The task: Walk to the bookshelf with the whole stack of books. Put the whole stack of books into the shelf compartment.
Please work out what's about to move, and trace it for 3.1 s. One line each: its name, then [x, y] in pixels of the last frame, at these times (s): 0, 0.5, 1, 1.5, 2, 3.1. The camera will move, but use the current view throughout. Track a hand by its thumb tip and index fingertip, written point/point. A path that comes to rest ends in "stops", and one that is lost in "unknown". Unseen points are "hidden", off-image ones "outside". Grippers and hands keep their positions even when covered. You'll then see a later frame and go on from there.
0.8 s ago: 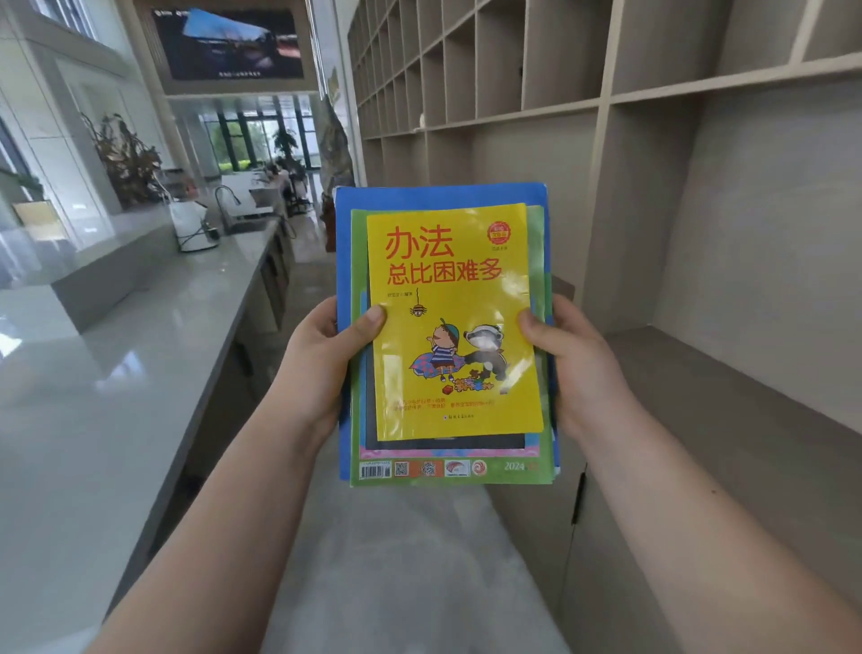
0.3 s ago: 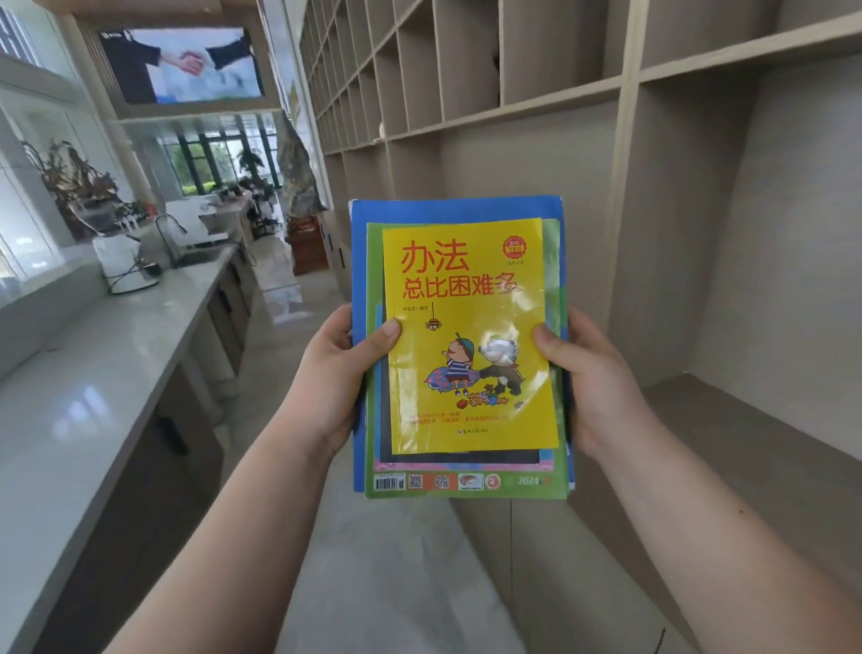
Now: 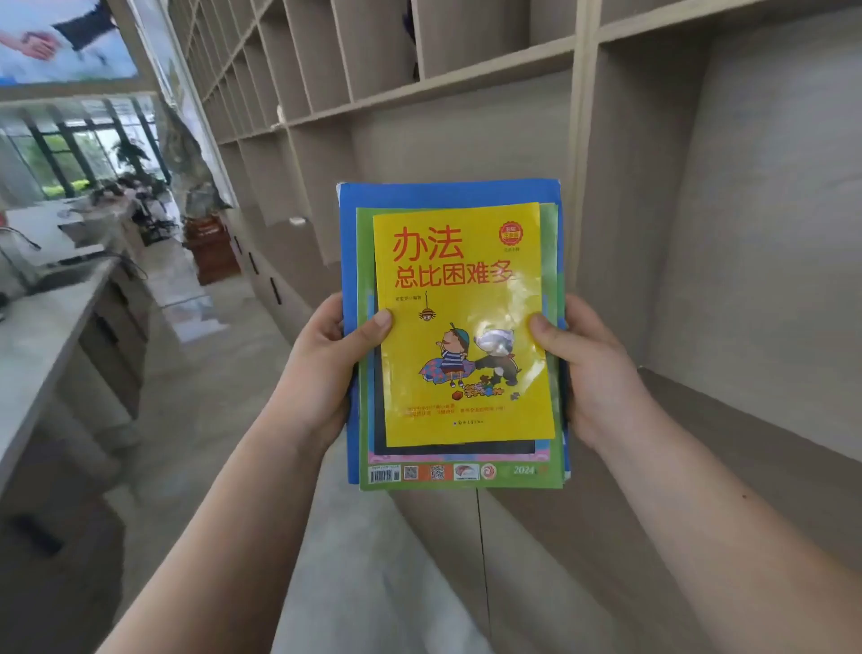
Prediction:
stack of books with yellow front cover: [455, 333] [536, 295] [644, 329] [627, 315] [628, 335] [626, 347]
left hand: [385, 319]/[388, 296] [493, 272]/[514, 267] [615, 304]/[625, 298] [626, 334]/[624, 319] [627, 362]/[618, 350] [603, 407]/[611, 398]
right hand: [526, 323]/[519, 300] [598, 305]/[603, 287] [711, 332]/[723, 327] [616, 360]/[645, 329] [619, 383]/[643, 351] [629, 403]/[648, 378]

